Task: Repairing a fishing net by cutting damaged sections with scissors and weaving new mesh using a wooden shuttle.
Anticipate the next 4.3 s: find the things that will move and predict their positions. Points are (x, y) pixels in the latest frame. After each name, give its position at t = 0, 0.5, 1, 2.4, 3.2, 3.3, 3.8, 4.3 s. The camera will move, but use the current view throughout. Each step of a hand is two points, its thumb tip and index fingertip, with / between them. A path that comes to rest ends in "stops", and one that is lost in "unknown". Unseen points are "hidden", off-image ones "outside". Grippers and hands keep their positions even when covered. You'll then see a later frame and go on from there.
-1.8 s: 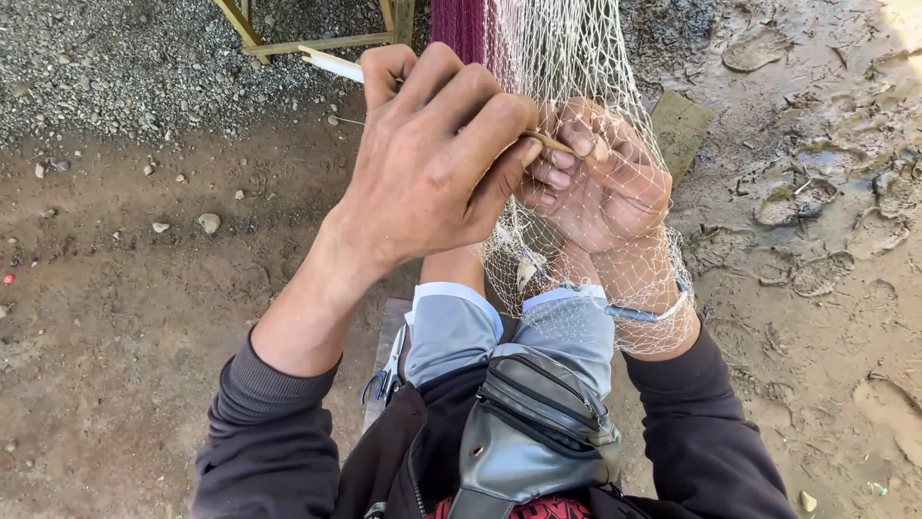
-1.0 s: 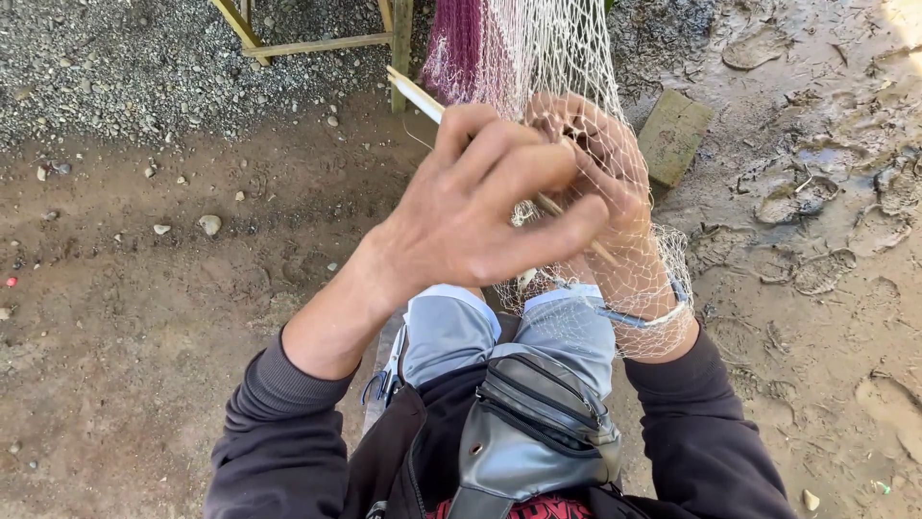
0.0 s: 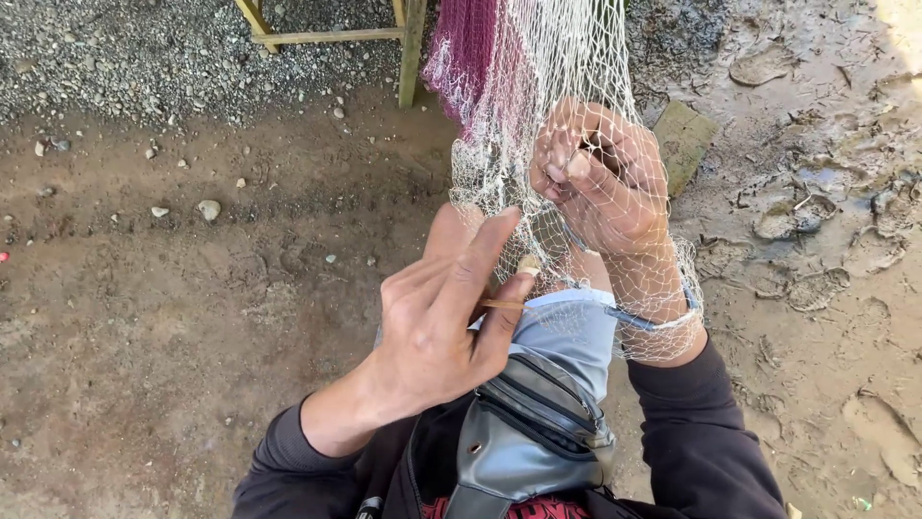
wooden netting shuttle: (483, 303) (471, 283) (471, 284) (439, 184) (512, 175) (511, 175) (643, 149) hidden
white fishing net: (565, 137) (557, 147) (558, 142) (588, 154) (609, 161) (607, 160) (572, 102) (591, 165)
left hand: (518, 273)/(508, 220) (497, 266)/(525, 245) (490, 267)/(523, 242) (499, 168)/(534, 175) (565, 181)/(575, 174) (574, 184)/(581, 168) (690, 178)/(710, 200) (672, 162)/(717, 204)
right hand: (571, 165)/(556, 133) (578, 173)/(558, 130) (583, 179)/(560, 148) (603, 205)/(593, 185) (621, 215)/(619, 210) (651, 210)/(645, 195) (700, 163)/(720, 141) (591, 144)/(594, 107)

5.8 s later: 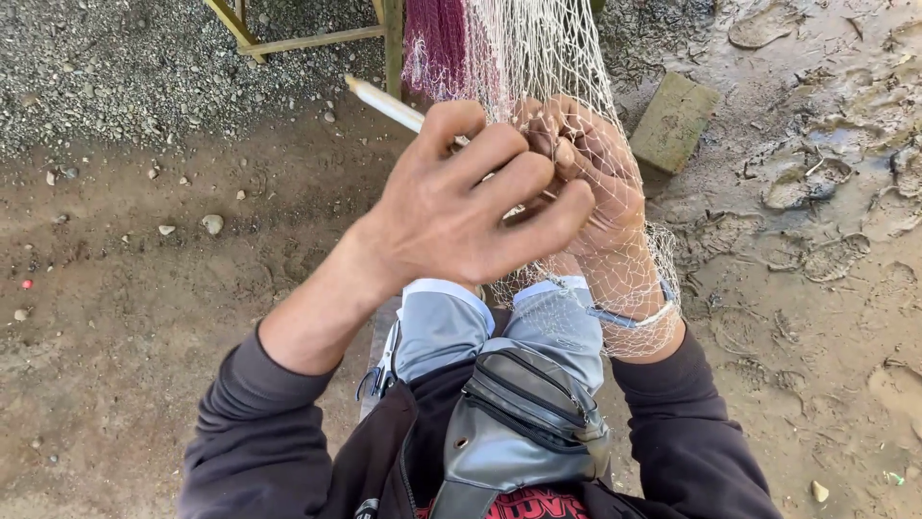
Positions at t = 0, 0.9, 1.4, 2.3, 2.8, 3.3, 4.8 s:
wooden netting shuttle: (468, 144) (302, 384) (431, 311) (360, 320) (283, 177) (269, 289) (414, 291)
white fishing net: (562, 123) (537, 136) (521, 142) (512, 142) (513, 165) (536, 163) (537, 131)
left hand: (560, 175)/(579, 188) (329, 428)/(296, 361) (477, 287)/(500, 257) (426, 297)/(454, 276) (363, 131)/(394, 135) (385, 231)/(412, 223) (357, 270)/(395, 263)
right hand: (562, 150)/(530, 124) (528, 140)/(516, 131) (535, 173)/(516, 126) (519, 185)/(511, 186) (527, 220)/(521, 217) (536, 237)/(531, 221) (560, 207)/(549, 185)

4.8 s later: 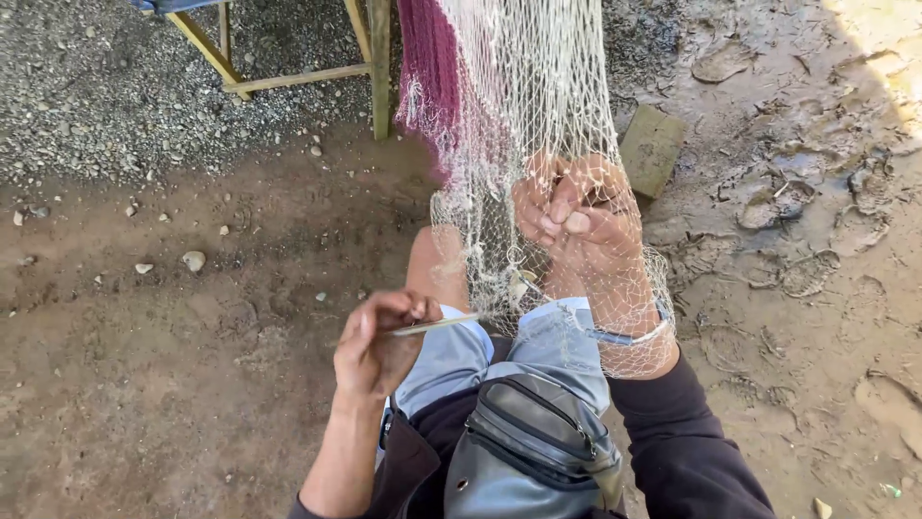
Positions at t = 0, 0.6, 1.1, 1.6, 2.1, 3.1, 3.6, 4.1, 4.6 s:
blue-handled scissors: (379, 409) (379, 409) (387, 388) (386, 390) (387, 397) (415, 298) (460, 247) (473, 234) (472, 232)
white fishing net: (547, 166) (537, 166) (531, 168) (526, 176) (551, 172) (559, 183) (566, 193) stops
left hand: (366, 307)/(405, 298) (356, 372)/(372, 375) (394, 425)/(379, 416) (393, 420)/(376, 409) (379, 432)/(370, 417) (340, 333)/(388, 264) (359, 305)/(403, 231) (440, 292)/(422, 221) (395, 295)/(427, 203)
right hand: (573, 238)/(562, 217) (567, 218)/(562, 219) (548, 225)/(536, 219) (550, 229)/(540, 218) (590, 221)/(586, 225) (548, 232)/(527, 183) (567, 243)/(539, 202) (557, 247)/(556, 230) (555, 250)/(556, 229)

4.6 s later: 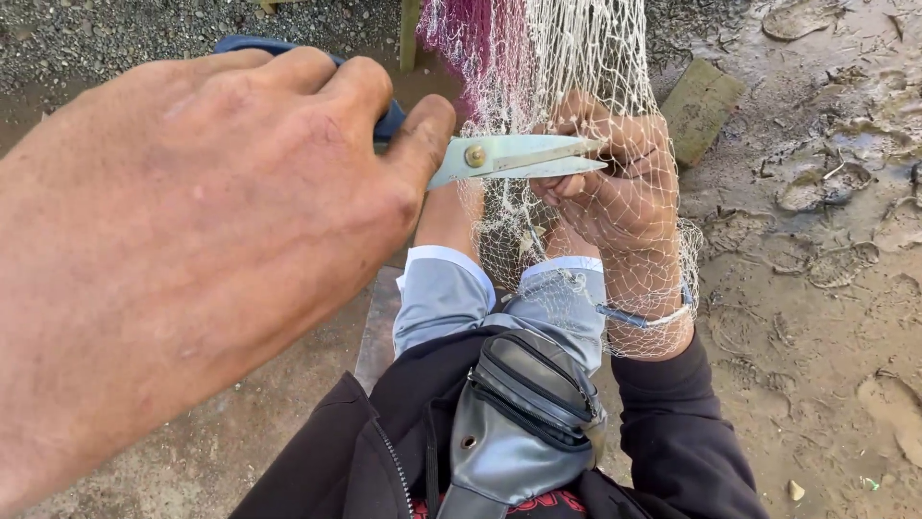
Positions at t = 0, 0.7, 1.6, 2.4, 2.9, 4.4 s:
blue-handled scissors: (470, 156) (456, 177) (364, 185) (364, 199) (370, 204) (341, 278)
white fishing net: (583, 123) (560, 126) (577, 116) (544, 100) (553, 111) (563, 112)
left hand: (375, 211)/(420, 112) (352, 231)/(420, 128) (266, 255)/(323, 165) (272, 260)/(331, 180) (296, 266)/(345, 174) (313, 329)/(342, 242)
right hand: (562, 188)/(567, 166) (537, 189)/(543, 166) (567, 163)/(587, 125) (575, 124)/(566, 108) (584, 140)/(580, 137) (608, 127)/(568, 139)

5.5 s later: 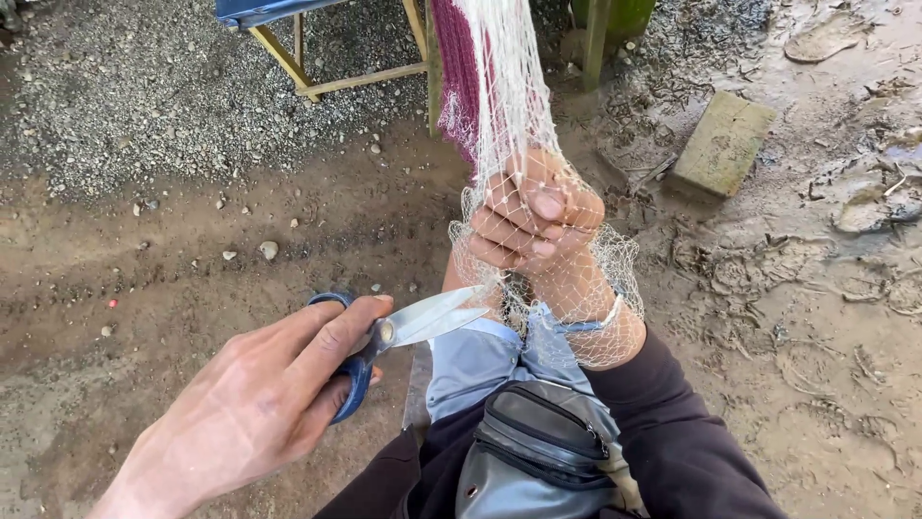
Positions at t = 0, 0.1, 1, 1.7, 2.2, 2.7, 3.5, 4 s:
blue-handled scissors: (383, 333) (384, 328) (381, 299) (375, 306) (370, 302) (365, 292) (374, 267) (386, 273)
white fishing net: (519, 161) (510, 164) (515, 187) (492, 180) (490, 184) (493, 186) (513, 185) (524, 188)
left hand: (358, 385)/(379, 300) (354, 380)/(378, 297) (344, 337)/(367, 265) (341, 342)/(358, 270) (334, 335)/(351, 264) (309, 318)/(343, 260) (284, 308)/(326, 242) (294, 325)/(337, 242)
right hand: (539, 206)/(550, 214) (535, 207)/(526, 211) (536, 182)/(542, 198) (519, 181)/(519, 193) (495, 199)/(488, 212) (486, 205)/(479, 222) (520, 206)/(507, 203) (550, 219)/(537, 210)

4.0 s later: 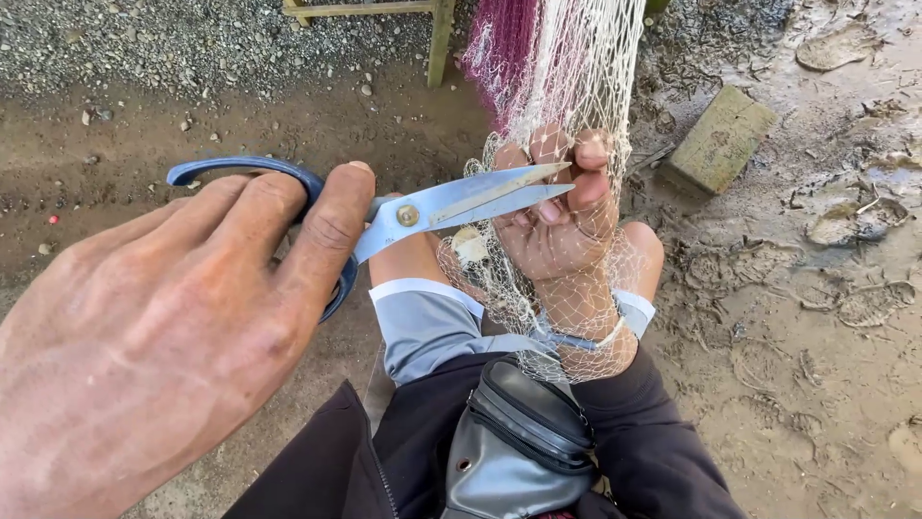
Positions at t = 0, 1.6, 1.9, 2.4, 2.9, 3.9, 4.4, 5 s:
blue-handled scissors: (403, 215) hidden hidden (448, 163) (462, 177) (453, 183) (456, 182) (448, 190)
white fishing net: (573, 137) (549, 130) (550, 128) (566, 127) (576, 130) (573, 129) (572, 131) (564, 134)
right hand: (596, 178)/(585, 165) (535, 156)/(538, 136) (536, 157)/(542, 138) (554, 166)/(543, 161) (565, 182)/(552, 145) (569, 186)/(551, 154) (559, 185)/(550, 193) (555, 185)/(545, 186)

